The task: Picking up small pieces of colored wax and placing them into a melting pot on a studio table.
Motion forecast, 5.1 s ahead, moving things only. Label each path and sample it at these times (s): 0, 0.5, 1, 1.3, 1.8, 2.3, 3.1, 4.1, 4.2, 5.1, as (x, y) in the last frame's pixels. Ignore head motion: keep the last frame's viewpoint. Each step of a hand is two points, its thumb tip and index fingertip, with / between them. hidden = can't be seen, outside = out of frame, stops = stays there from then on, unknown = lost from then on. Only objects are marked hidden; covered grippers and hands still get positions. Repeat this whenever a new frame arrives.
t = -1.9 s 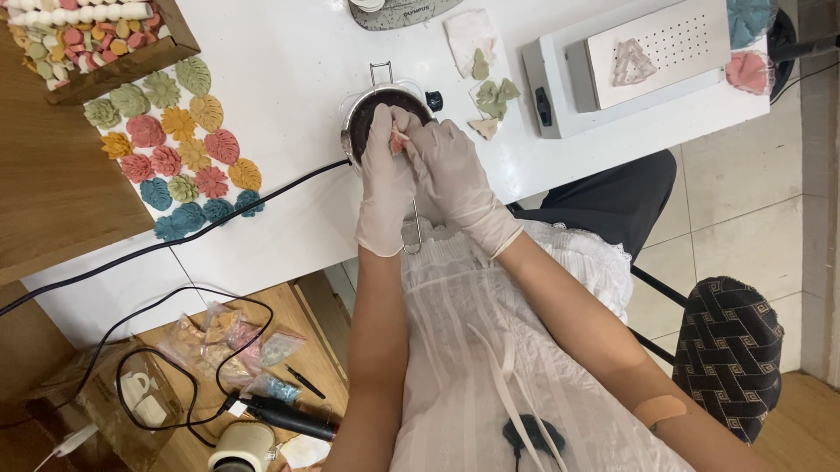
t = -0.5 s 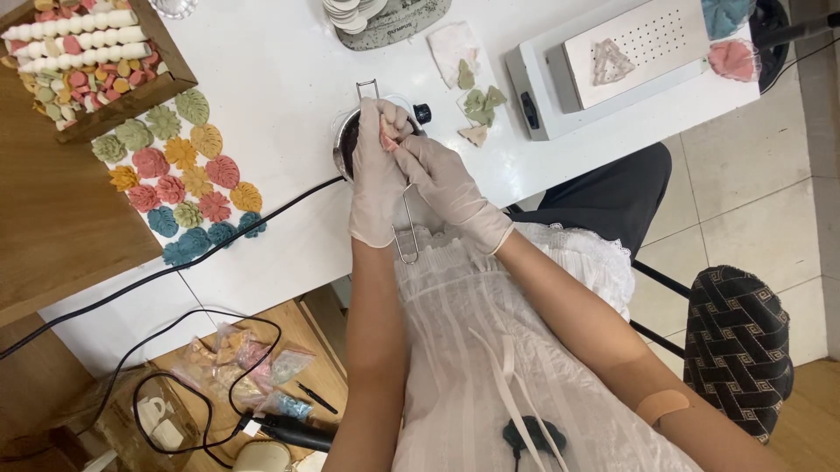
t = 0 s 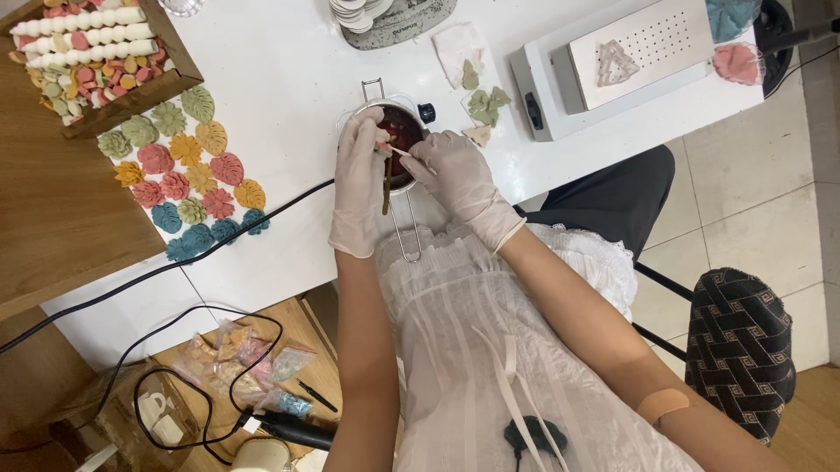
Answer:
small pink and green layered wax piece: (382, 138) (367, 145) (374, 148) (375, 147) (378, 148) (374, 140) (372, 145) (367, 148) (366, 146) (376, 142)
thin pale wax sliver: (399, 152) (393, 135) (387, 135) (387, 134) (386, 136) (385, 135) (383, 134) (388, 152) (391, 149) (388, 131)
left hand: (363, 121)/(380, 115) (366, 149)/(363, 139) (374, 149)/(373, 139) (376, 150)/(376, 139) (380, 150)/(382, 140) (376, 143)/(375, 129) (377, 144)/(381, 129) (370, 148)/(365, 127) (368, 147)/(363, 127) (377, 148)/(380, 138)
right hand: (406, 164)/(417, 158) (403, 140)/(407, 148) (394, 137)/(397, 138) (393, 140)/(396, 142) (393, 140)/(401, 144) (393, 133)/(396, 137) (389, 142)/(396, 148) (398, 156)/(406, 149) (402, 159)/(406, 150) (395, 139)/(404, 149)

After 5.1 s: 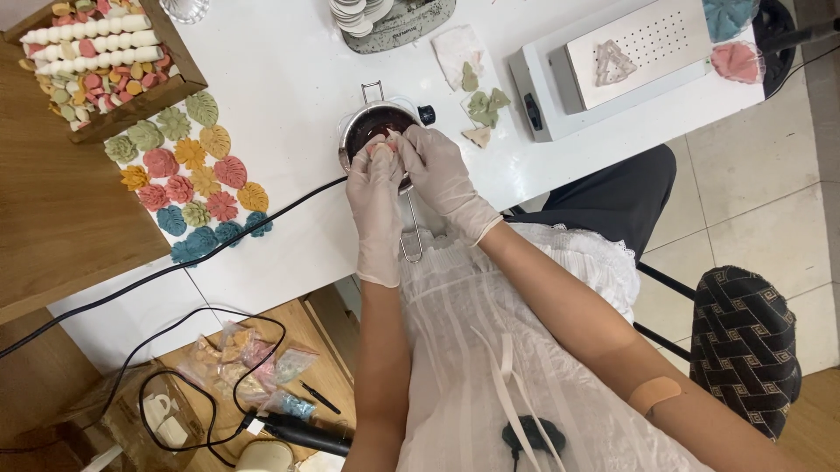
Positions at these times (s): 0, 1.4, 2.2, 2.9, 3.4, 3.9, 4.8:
left hand: (382, 151)/(385, 141) (378, 147)/(379, 132) (367, 145)/(366, 130) (379, 150)/(380, 137) (378, 149)/(382, 136) (385, 149)/(385, 132) (381, 141)/(386, 127)

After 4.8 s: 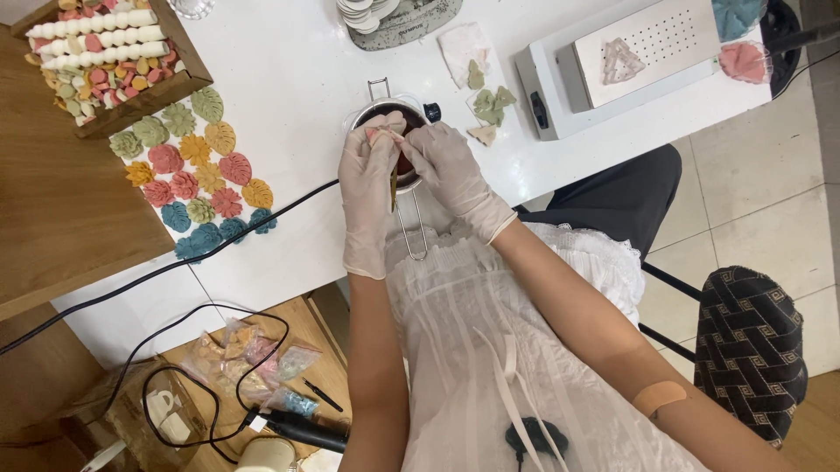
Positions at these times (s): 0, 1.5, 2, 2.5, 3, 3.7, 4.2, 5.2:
small pink and green layered wax piece: (377, 135) (383, 142) (385, 138) (378, 137) (381, 138) (388, 155) (394, 155) (397, 156)
thin pale wax sliver: (396, 136) (397, 124) (397, 126) (402, 137) (400, 145) (412, 147) (413, 140) (413, 148)
left hand: (383, 134)/(388, 120) (392, 146)/(391, 135) (392, 141)/(394, 133) (380, 141)/(377, 124) (369, 142)/(372, 126) (371, 142)/(382, 130) (382, 155)/(388, 137) (383, 155)/(385, 133)
right hand: (405, 145)/(417, 152) (407, 131)/(414, 144) (405, 137)/(415, 152) (404, 148)/(415, 147) (408, 155)/(417, 150) (417, 157)/(424, 148) (422, 143)/(423, 142) (420, 153)/(424, 148)

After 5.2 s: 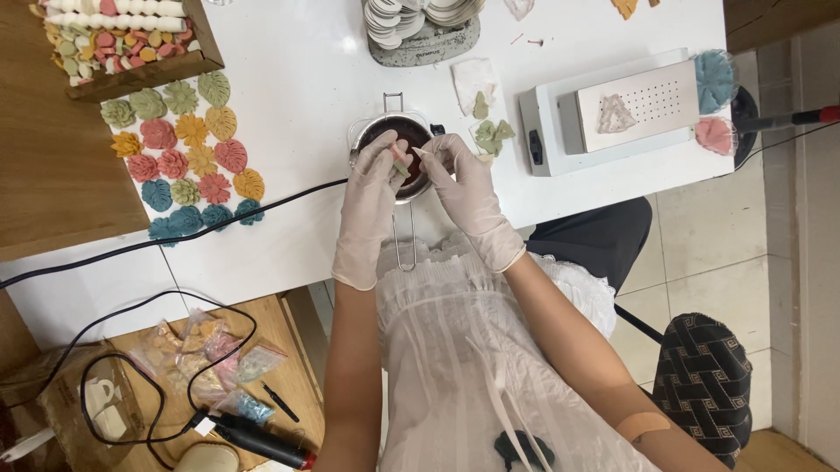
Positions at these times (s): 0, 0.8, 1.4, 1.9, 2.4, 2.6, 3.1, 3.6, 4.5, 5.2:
thin pale wax sliver: (419, 152) (416, 152) (412, 149) (413, 148) (414, 148) (402, 157) (408, 148) (405, 157) (409, 151) hidden
left hand: (387, 156)/(390, 136) (378, 150)/(384, 136) (374, 145)/(392, 140) (402, 158)/(391, 128) (375, 147)/(381, 154) (379, 142)/(386, 138) (372, 132)/(390, 150) (366, 139)/(394, 146) (383, 142)/(401, 148) (399, 148)/(405, 151)
right hand: (425, 158)/(428, 154) (422, 158)/(425, 158) (420, 157)/(421, 158) (434, 142)/(430, 145) (417, 150)/(422, 152) (406, 164)/(409, 160) (411, 156)/(417, 156) (413, 161)/(417, 160) (413, 156)/(419, 167) (415, 158)/(426, 170)

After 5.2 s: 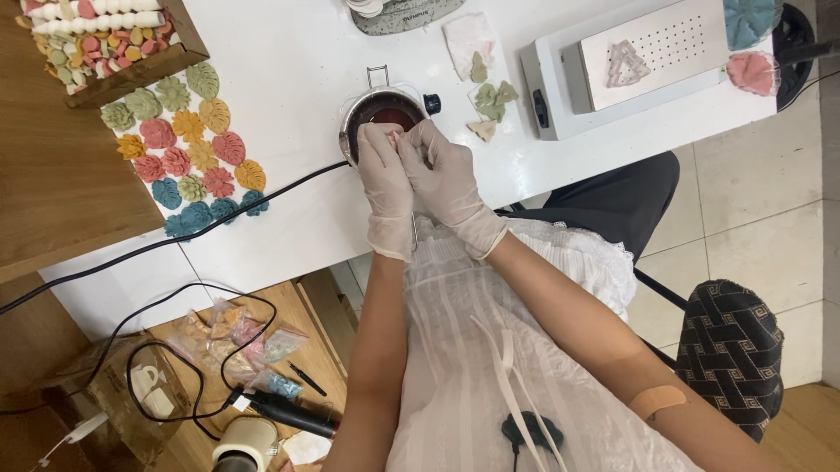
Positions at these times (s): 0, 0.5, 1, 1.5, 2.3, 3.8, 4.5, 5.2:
left hand: (386, 130)/(394, 132) (386, 130)/(394, 132) (372, 127)/(384, 130) (353, 121)/(382, 142) (351, 120)/(391, 148) (362, 119)/(377, 133) stops
right hand: (399, 141)/(413, 152) (402, 143)/(413, 152) (404, 148)/(410, 156) (411, 142)/(411, 146) (393, 161)/(399, 156) (389, 137)/(397, 145) stops

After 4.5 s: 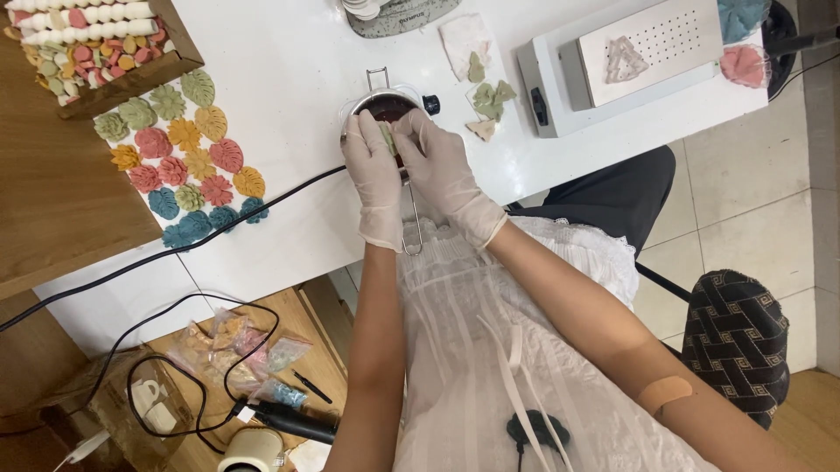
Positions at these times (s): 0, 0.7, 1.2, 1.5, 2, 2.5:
right hand: (396, 132)/(403, 139) (395, 134)/(400, 138) (397, 145)/(401, 145) (397, 150)/(402, 149) (393, 141)/(398, 144) (394, 143)/(401, 147)

